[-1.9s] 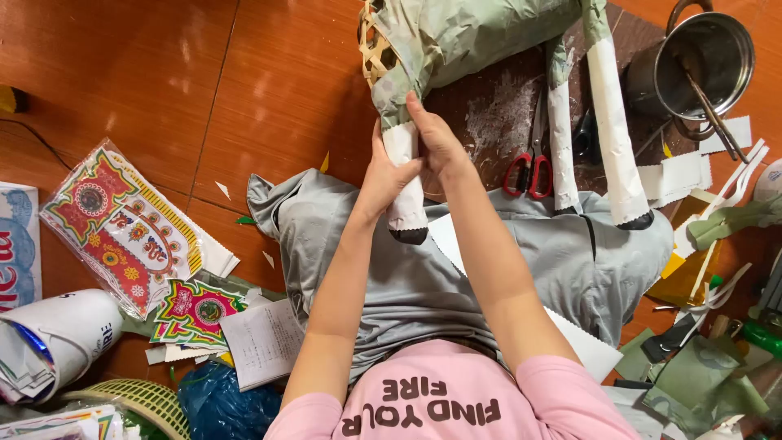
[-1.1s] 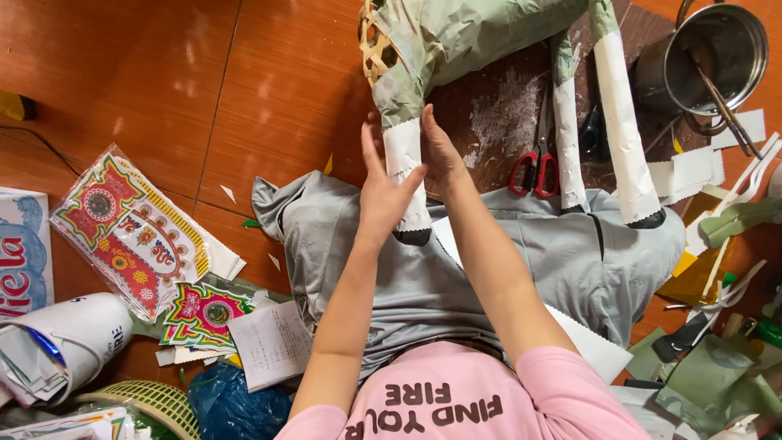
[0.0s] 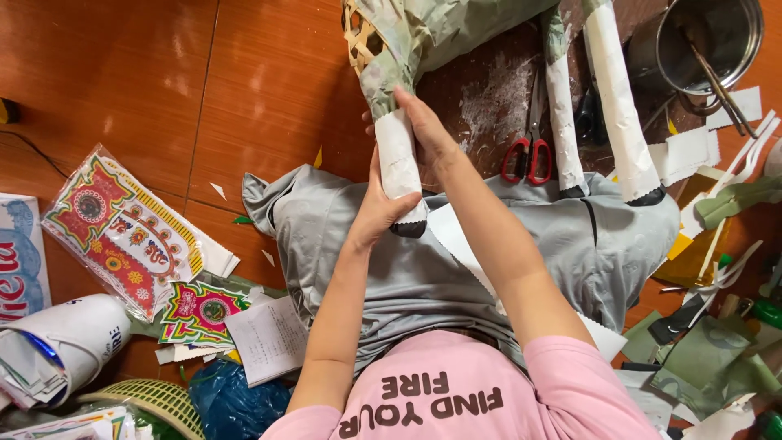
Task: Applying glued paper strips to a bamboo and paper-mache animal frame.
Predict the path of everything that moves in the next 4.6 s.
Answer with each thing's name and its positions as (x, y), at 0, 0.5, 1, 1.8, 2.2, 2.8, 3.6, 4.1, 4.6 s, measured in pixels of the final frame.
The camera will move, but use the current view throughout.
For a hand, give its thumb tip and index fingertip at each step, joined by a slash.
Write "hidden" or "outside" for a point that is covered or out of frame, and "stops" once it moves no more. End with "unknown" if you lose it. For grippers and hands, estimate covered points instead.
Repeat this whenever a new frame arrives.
bamboo and paper-mache animal frame: (450, 24) outside outside outside (230, 60) stops
white paper strip with zigzag edge: (462, 251) (462, 251) (462, 251) (462, 251) (462, 251) (565, 300) (582, 295) (549, 305) (584, 319)
white paper strip with zigzag edge: hidden hidden hidden hidden hidden (580, 326) (568, 316) (563, 322) (570, 312)
left hand: (418, 196)/(382, 140) (392, 144)/(380, 128) (337, 163)/(326, 70) (166, 185)/(171, 113) (239, 205)/(260, 199) (494, 275)/(507, 245) (500, 279)/(517, 250) (492, 281)/(495, 276) (487, 259)/(484, 255)
right hand: (399, 84)/(377, 96) (426, 127)/(422, 93) (536, 175)/(436, 89) (314, 121)/(287, 73) (482, 203)/(483, 194) (527, 279)/(527, 270) (513, 282)/(515, 280) (500, 275)/(500, 278) (510, 250)/(511, 251)

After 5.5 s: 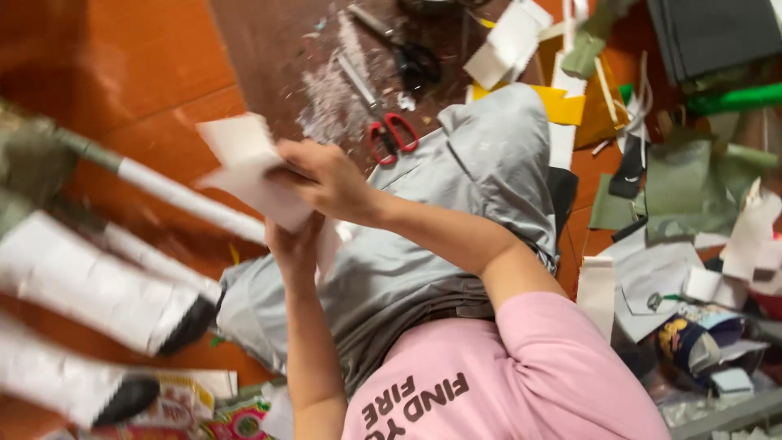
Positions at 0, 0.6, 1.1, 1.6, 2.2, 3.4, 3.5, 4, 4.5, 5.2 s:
white paper strip with zigzag edge: (275, 202) (321, 156) (321, 146) (325, 146) (322, 150) (313, 145) (317, 145) (312, 139) (314, 156) (236, 271)
white paper strip with zigzag edge: (244, 147) (343, 91) stops
wooden glue stick: outside outside outside (426, 14) (374, 44) (351, 215) (357, 209) (272, 96) (342, 28) (360, 113)
left hand: (319, 210)/(292, 193) (331, 207)/(335, 203) (332, 195)/(331, 188) (348, 190)/(346, 185) (357, 193)/(356, 189) (338, 184)/(349, 177) (338, 184)/(349, 178) (340, 191)/(350, 186) (351, 198)/(355, 194) (255, 222)/(259, 200)
right hand: (277, 178)/(274, 164) (431, 13)/(432, 15) outside (443, 52)/(446, 47) (403, 70)/(396, 69) (406, 226)/(392, 215) (412, 226)/(392, 213) (327, 121)/(307, 106) (378, 26)/(371, 5) (286, 241)/(279, 241)

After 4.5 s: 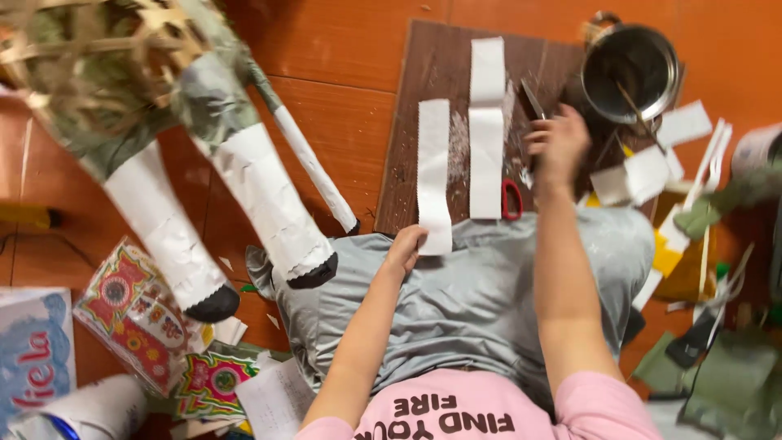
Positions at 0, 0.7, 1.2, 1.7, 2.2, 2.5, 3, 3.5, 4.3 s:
white paper strip with zigzag edge: (434, 177) (392, 201) (221, 148) (197, 110) (204, 91) (206, 92) (135, 97) (116, 102) (147, 105)
wooden glue stick: (532, 104) (641, 122) stops
left hand: (428, 229)/(432, 227) (372, 198)/(385, 183) (200, 180)/(207, 168) (100, 143)/(98, 138) (179, 104)/(161, 102) (176, 113)/(173, 103) (165, 139)/(151, 112) (84, 101)/(96, 107) (119, 83)/(106, 74)
right hand: (552, 119)/(556, 101) (408, 228)/(403, 224) (207, 135)/(210, 150) (223, 4)/(212, 14) (217, 25)/(220, 39) (212, 39)/(223, 62) (86, 48)/(114, 79) (172, 96)/(131, 75) (108, 117)/(69, 58)

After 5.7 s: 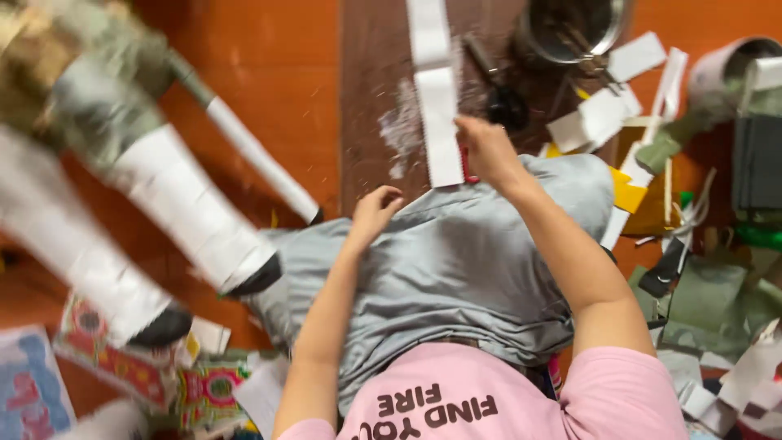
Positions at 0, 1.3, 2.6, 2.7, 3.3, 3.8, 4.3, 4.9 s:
white paper strip with zigzag edge: (435, 92) (413, 150) (388, 179) (388, 177) (384, 190) (372, 204) (379, 192) (236, 173)
wooden glue stick: (589, 59) (543, 74) (435, 268) (431, 268) (380, 151) (464, 81) (575, 83) (575, 83)
left hand: (401, 200)/(398, 193) (413, 225)/(417, 214) (399, 224)/(408, 219) (396, 222)/(406, 216) (401, 243)/(414, 237) (388, 242)/(406, 237) (373, 210)/(381, 217) (213, 208)/(233, 183)
right hand: (471, 141)/(455, 119) (551, 104)/(538, 98) (474, 293)/(462, 280) (472, 295)/(460, 280) (412, 173)/(399, 158) (478, 114)/(478, 95) (435, 184)/(422, 194) (260, 160)/(259, 160)

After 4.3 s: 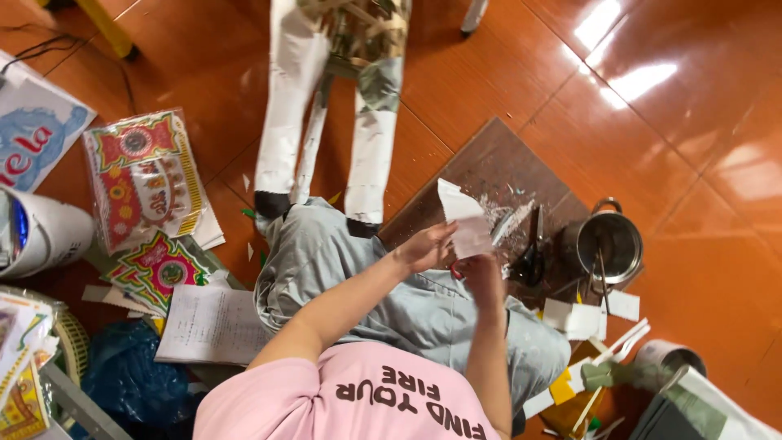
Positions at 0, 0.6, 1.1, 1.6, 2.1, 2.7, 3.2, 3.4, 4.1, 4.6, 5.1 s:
bamboo and paper-mache animal frame: (348, 43) (348, 43) (348, 43) (348, 43) (348, 43) (348, 43) (348, 43) (348, 43) (361, 15) (362, 9) (350, 15)
white paper strip with zigzag edge: (466, 220) (429, 127) (376, 108) (361, 97) (350, 116) (360, 104) (356, 77) (395, 64) (399, 71) (392, 72) (386, 83)
left hand: (444, 229)/(447, 236) (360, 132)/(382, 132) (383, 121)/(393, 145) (380, 123)/(386, 114) (357, 111)/(375, 97) (359, 102)/(377, 93) (373, 96)/(382, 127) (406, 93)/(393, 55) (416, 107)/(415, 57) (415, 107)/(412, 58) (405, 123)/(386, 55)
right hand: (487, 252)/(470, 252) (475, 132)/(466, 133) (397, 106)/(400, 114) (362, 93)/(372, 106) (382, 107)/(382, 99) (381, 102)/(383, 93) (442, 70)/(431, 57) (425, 86)/(411, 75) (419, 71)/(409, 80) (402, 76)/(383, 71) (435, 41)/(406, 44)

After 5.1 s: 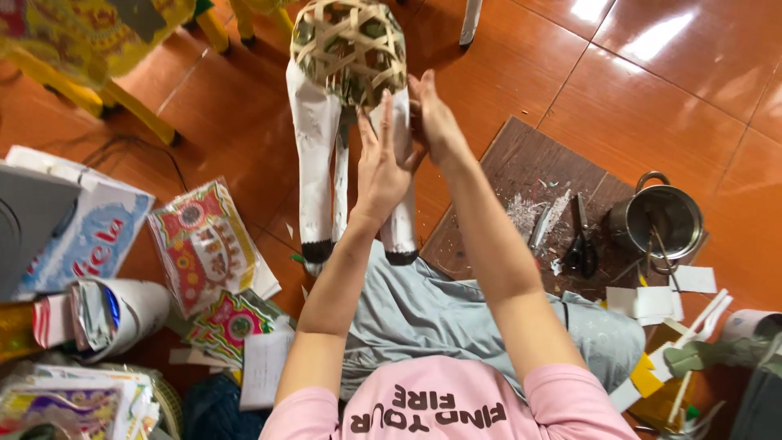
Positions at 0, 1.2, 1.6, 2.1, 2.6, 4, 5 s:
bamboo and paper-mache animal frame: (348, 67) (317, 160) stops
white paper strip with zigzag edge: (393, 120) hidden hidden hidden hidden hidden (361, 107)
white paper strip with zigzag edge: hidden hidden hidden (238, 256) (265, 267) (444, 272) (536, 301)
white paper strip with zigzag edge: hidden hidden hidden hidden hidden (509, 276) (478, 247)
left hand: (418, 154)/(388, 97) (237, 345)/(236, 349) (214, 334)/(215, 330) (251, 271)/(251, 269) (292, 297)/(291, 282) (440, 285)/(450, 279) (465, 319)/(471, 309)
right hand: (434, 72)/(407, 77) (477, 247)/(484, 228) (482, 241)/(477, 237) (474, 254)/(470, 253) (387, 276)/(383, 281) (531, 258)/(523, 260) (604, 312)/(613, 309)

